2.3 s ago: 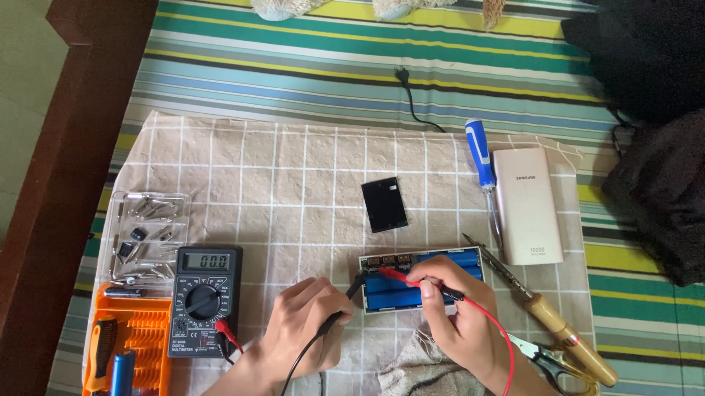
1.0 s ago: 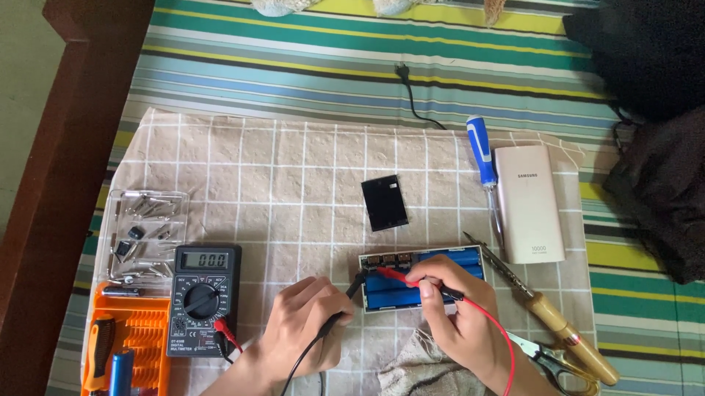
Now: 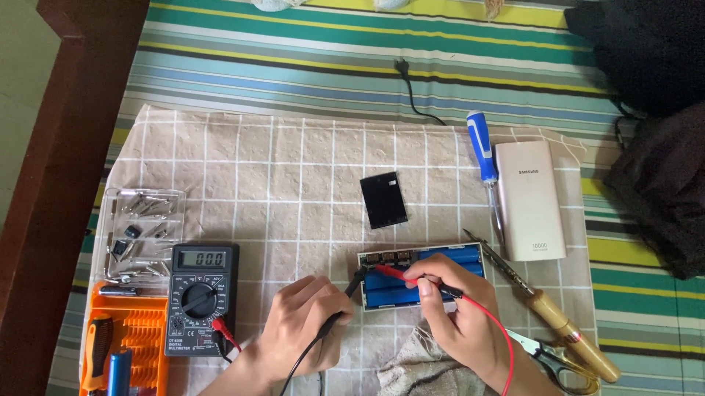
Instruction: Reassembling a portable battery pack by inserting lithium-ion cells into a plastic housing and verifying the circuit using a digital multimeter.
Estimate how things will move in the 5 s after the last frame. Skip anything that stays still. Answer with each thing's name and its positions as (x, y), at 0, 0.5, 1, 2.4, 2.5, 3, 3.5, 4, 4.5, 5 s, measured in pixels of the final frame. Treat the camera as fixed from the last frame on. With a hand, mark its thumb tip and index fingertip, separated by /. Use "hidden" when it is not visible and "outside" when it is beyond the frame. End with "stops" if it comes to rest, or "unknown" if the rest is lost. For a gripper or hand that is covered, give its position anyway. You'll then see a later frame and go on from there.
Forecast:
left hand: (334, 306)/(344, 313) (335, 307)/(342, 315) (330, 306)/(343, 314) (330, 305)/(341, 315) (329, 305)/(341, 314) (331, 305)/(341, 315) (329, 303)/(341, 313) (332, 305)/(341, 316) (319, 310)/(339, 317) (327, 306)/(342, 315)

